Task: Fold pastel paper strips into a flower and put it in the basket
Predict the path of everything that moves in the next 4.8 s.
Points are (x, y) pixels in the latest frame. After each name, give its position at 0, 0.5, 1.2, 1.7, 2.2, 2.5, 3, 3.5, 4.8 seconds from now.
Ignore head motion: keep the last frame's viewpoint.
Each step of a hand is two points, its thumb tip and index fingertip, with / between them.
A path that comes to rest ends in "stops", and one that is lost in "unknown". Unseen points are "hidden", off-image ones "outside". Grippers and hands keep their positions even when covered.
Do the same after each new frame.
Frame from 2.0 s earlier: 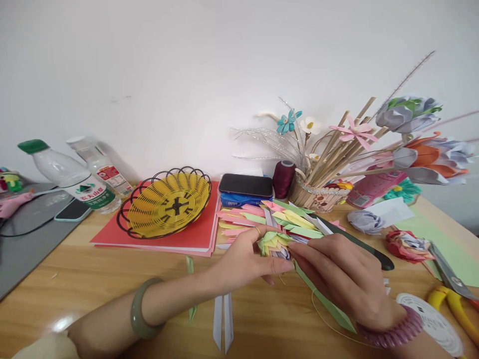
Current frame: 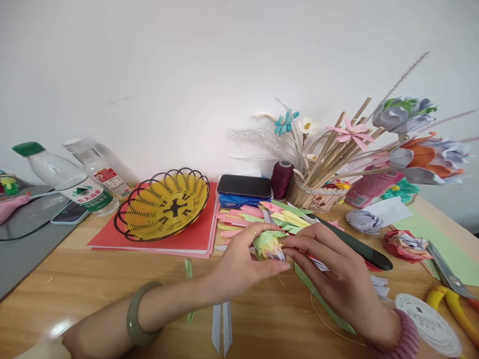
left hand: (293, 266)/(282, 230) (298, 271)/(284, 232) (296, 265)/(284, 236) (294, 265)/(284, 237) (295, 266)/(285, 247) (290, 256)/(282, 240) (278, 239)/(274, 223) (289, 262)/(283, 223) (292, 265)/(281, 228)
right hand: (291, 249)/(282, 245) (295, 244)/(289, 245) (298, 242)/(297, 250) (291, 243)/(287, 248) (287, 239)/(288, 249) (300, 235)/(301, 242) (297, 248)/(292, 243) stops

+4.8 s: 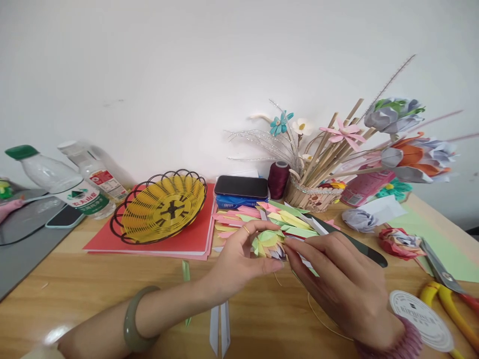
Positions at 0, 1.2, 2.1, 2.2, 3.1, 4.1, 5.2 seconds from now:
left hand: (287, 265)/(277, 228) (291, 271)/(280, 232) (288, 267)/(278, 228) (288, 267)/(279, 228) (287, 263)/(278, 227) (284, 257)/(279, 226) (283, 254)/(276, 228)
right hand: (293, 251)/(287, 244) (294, 247)/(289, 252) (293, 251)/(287, 243) (293, 254)/(285, 242) (289, 245)/(283, 244) (306, 233)/(303, 240) (300, 240)/(289, 237)

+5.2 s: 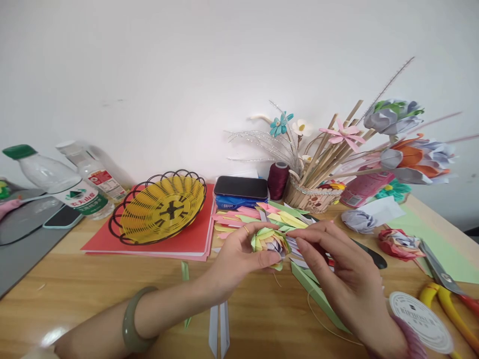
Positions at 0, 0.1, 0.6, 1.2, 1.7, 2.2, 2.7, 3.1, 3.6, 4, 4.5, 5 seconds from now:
pastel folded paper flower: (269, 244) (269, 243) (269, 242) (267, 248) (268, 252) stops
left hand: (283, 255)/(276, 228) (280, 253)/(274, 226) (285, 262)/(276, 221) (289, 272)/(280, 225) (290, 278)/(284, 231) (295, 282)/(284, 231) (293, 281)/(284, 233) (292, 280)/(284, 232) (291, 279)/(284, 232) (288, 277)/(283, 232) stops
right hand: (300, 241)/(289, 238) (302, 241)/(294, 238) (292, 248)/(285, 238) (291, 253)/(286, 250) (287, 249)/(287, 260) (295, 255)/(290, 250) (292, 262)/(283, 254) (290, 254)/(284, 250) (293, 258)/(290, 255) (292, 249)/(289, 259) (294, 251)/(289, 247) (294, 257)/(291, 248)

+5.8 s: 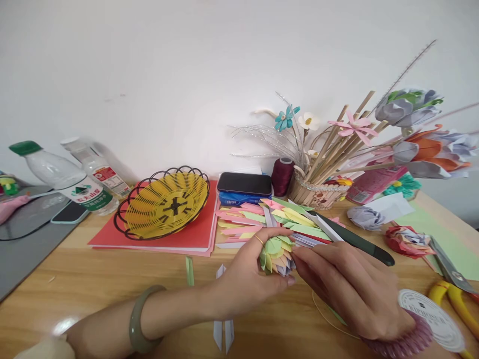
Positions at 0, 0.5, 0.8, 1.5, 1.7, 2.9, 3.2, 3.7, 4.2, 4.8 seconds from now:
pastel folded paper flower: (277, 255) (274, 251) (274, 251) (275, 250) (275, 249) (281, 256) (279, 249) (275, 243) stops
left hand: (297, 282)/(290, 233) (291, 272)/(287, 229) (289, 270)/(284, 228) (301, 277)/(289, 232) (300, 274)/(288, 231) (301, 278)/(297, 245) (297, 263)/(287, 239) (285, 252)/(279, 226) (294, 266)/(285, 223) (295, 266)/(284, 225)
right hand: (304, 262)/(294, 253) (295, 244)/(289, 248) (295, 245)/(287, 243) (304, 237)/(304, 250) (300, 246)/(295, 251) (296, 229)/(301, 249) (306, 226)/(310, 245) (296, 249)/(292, 244) (299, 247)/(294, 243) (295, 243)/(292, 247)

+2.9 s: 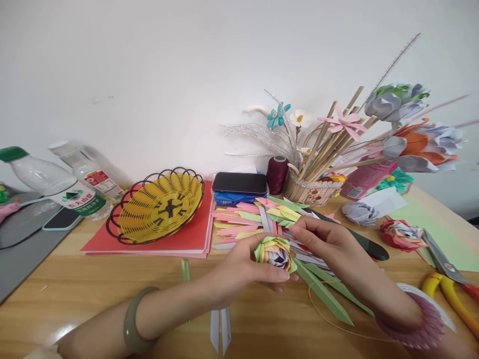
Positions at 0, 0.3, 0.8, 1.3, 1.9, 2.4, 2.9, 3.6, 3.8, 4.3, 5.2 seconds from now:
pastel folded paper flower: (275, 255) (272, 248) (269, 242) (268, 243) (268, 243) (270, 246) (271, 246) (270, 244) (269, 242) (273, 246) (262, 246)
left hand: (294, 276)/(291, 243) (290, 262)/(282, 238) (278, 251)/(272, 225) (287, 265)/(278, 222) (288, 265)/(278, 224) (291, 267)/(281, 224) (291, 270)/(281, 226) (290, 267)/(280, 224) (289, 264)/(278, 223) (290, 268)/(280, 225) (272, 243)/(273, 226)
right hand: (289, 228)/(295, 247) (298, 224)/(303, 243) (290, 248)/(285, 243) (293, 245)/(287, 242) (289, 242)/(285, 245) (304, 254)/(287, 241) (301, 252)/(286, 242) (291, 239)/(288, 242) (290, 237)/(288, 240) (306, 252)/(291, 242) (281, 245)/(278, 249)

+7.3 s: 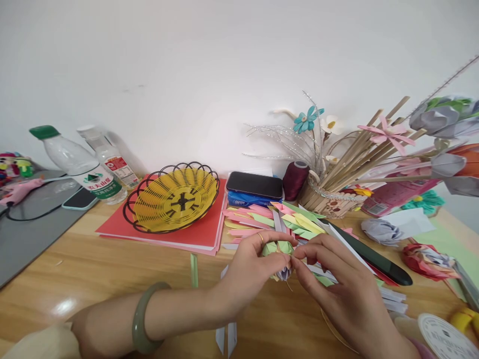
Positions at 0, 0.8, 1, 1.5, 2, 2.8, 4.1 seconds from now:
pastel folded paper flower: (278, 259) (279, 260) (281, 266) (279, 270) (279, 268) (286, 267) (278, 275)
left hand: (289, 259)/(295, 239) (288, 257)/(297, 241) (292, 256)/(298, 245) (290, 253)/(294, 249) (287, 248)/(290, 247) (293, 248)/(296, 250) (274, 253)/(272, 255)
right hand: (298, 259)/(295, 263) (305, 268)/(295, 256) (304, 273)/(296, 259) (306, 278)/(292, 265) (305, 278)/(290, 264) (301, 255)/(298, 256) (289, 262)/(292, 270)

